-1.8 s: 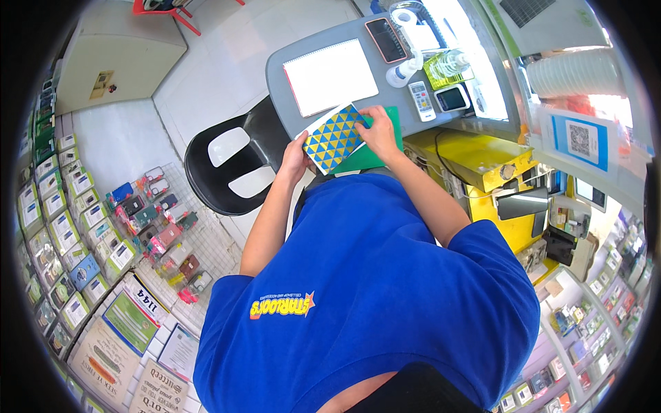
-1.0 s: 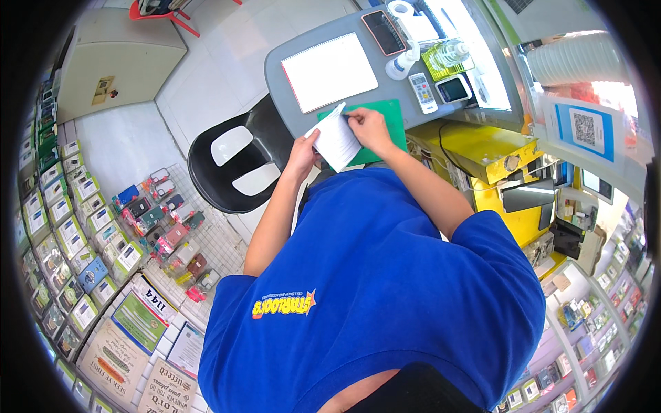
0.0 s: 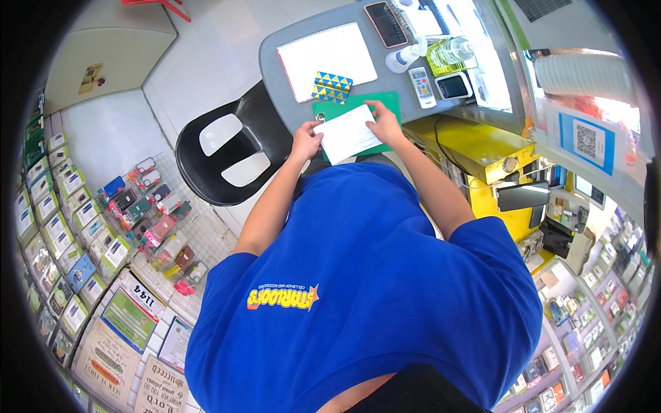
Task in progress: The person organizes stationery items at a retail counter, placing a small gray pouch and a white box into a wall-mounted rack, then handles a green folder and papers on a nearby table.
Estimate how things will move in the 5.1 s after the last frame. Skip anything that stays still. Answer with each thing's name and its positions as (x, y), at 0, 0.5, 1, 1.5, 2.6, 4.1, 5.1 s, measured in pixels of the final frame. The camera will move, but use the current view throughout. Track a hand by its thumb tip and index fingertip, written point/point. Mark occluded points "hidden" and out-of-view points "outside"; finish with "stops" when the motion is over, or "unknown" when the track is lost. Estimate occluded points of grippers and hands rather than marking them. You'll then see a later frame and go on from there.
blue and yellow triangle-patterned paper: (332, 87) (332, 87) (332, 87) (332, 87) (330, 161) (354, 116) hidden
white paper slip: (348, 133) (347, 135) (347, 135) (343, 136) (276, 153) (347, 142) (322, 60)
white paper slip: hidden hidden hidden (349, 136) (349, 136) (349, 121) hidden
left hand: (323, 135)/(320, 126) (325, 140)/(321, 126) (326, 140)/(322, 126) (331, 136)/(323, 127) (268, 157)/(265, 156) (330, 146)/(314, 142) (301, 70)/(298, 67)
right hand: (367, 123)/(366, 104) (369, 120)/(371, 112) (366, 120)/(369, 113) (350, 120)/(353, 118) (344, 147)/(339, 142) (363, 125)/(363, 119) (348, 55)/(349, 45)

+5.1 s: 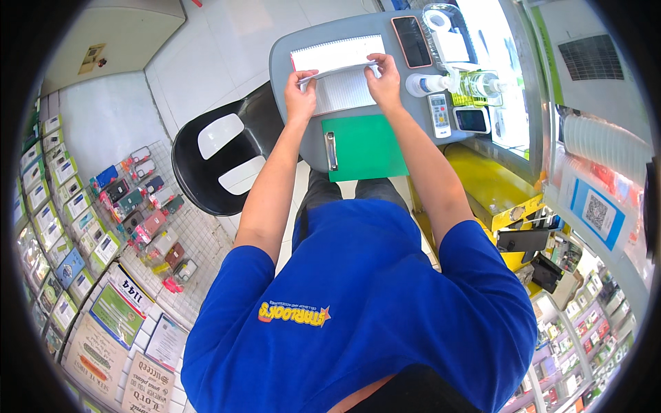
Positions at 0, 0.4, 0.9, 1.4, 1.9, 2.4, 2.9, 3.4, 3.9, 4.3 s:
white paper slip: (339, 72) (338, 75) (339, 97) (360, 136) (358, 135) (352, 110) (338, 80) (343, 107) (366, 142) (360, 142)
left hand: (315, 80)/(311, 76) (321, 80)/(316, 77) (323, 105)/(319, 97) (345, 144)/(338, 134) (344, 142)/(335, 133) (331, 117)/(327, 115) (318, 87)/(314, 84) (325, 113)/(321, 103) (332, 148)/(320, 138) (328, 149)/(317, 138)
right hand: (367, 70)/(370, 59) (367, 70)/(363, 60) (369, 92)/(374, 84) (392, 131)/(394, 129) (390, 128)/(391, 126) (381, 109)/(379, 100) (362, 77)/(359, 71) (368, 111)/(370, 103) (386, 146)/(388, 138) (381, 146)/(382, 139)

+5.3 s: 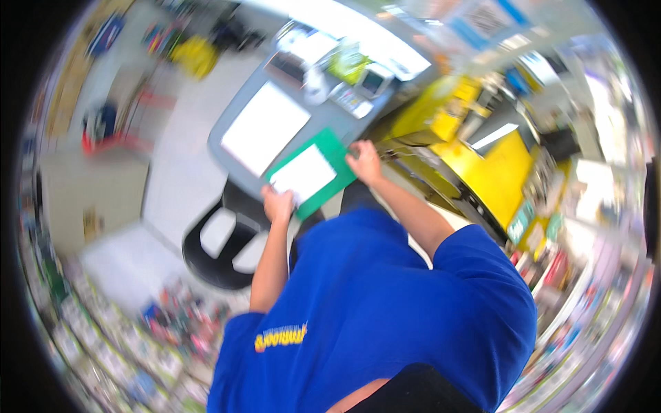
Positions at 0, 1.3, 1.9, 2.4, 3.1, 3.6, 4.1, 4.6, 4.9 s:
green clipboard: (312, 172) (460, 292) (484, 281) (543, 271) (540, 254) (536, 264) (543, 262) (558, 258) (556, 264)
white paper slip: (304, 173) (469, 289) (492, 277) (549, 269) (548, 252) (543, 261) (550, 259) (562, 258) (562, 262)
left hand: (287, 193)/(269, 188) (406, 232)/(404, 221) (444, 234)/(440, 230) (452, 225)/(445, 222) (487, 217)/(481, 212) (507, 202)/(502, 199) (506, 210)/(501, 207) (485, 256)/(478, 250) (463, 263)/(457, 259)
right hand: (348, 156)/(354, 148) (449, 303)/(450, 300) (474, 292)/(473, 289) (533, 282)/(532, 279) (535, 276)/(529, 278) (531, 285)/(529, 286) (535, 281)/(529, 286) (549, 265)/(550, 266) (549, 264)/(553, 267)

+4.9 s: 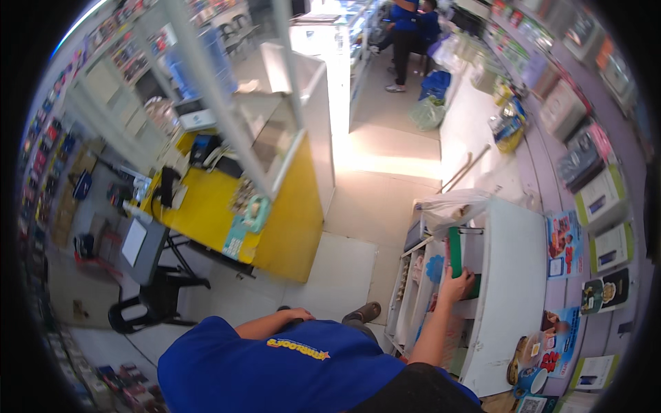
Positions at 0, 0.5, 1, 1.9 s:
left hand: (314, 324)/(314, 322) (247, 338)/(245, 341) (236, 334)/(240, 336) (227, 311)/(234, 315)
right hand: (451, 268)/(466, 268) (312, 331)/(318, 326) (312, 323)/(319, 327) (307, 340)/(308, 344)

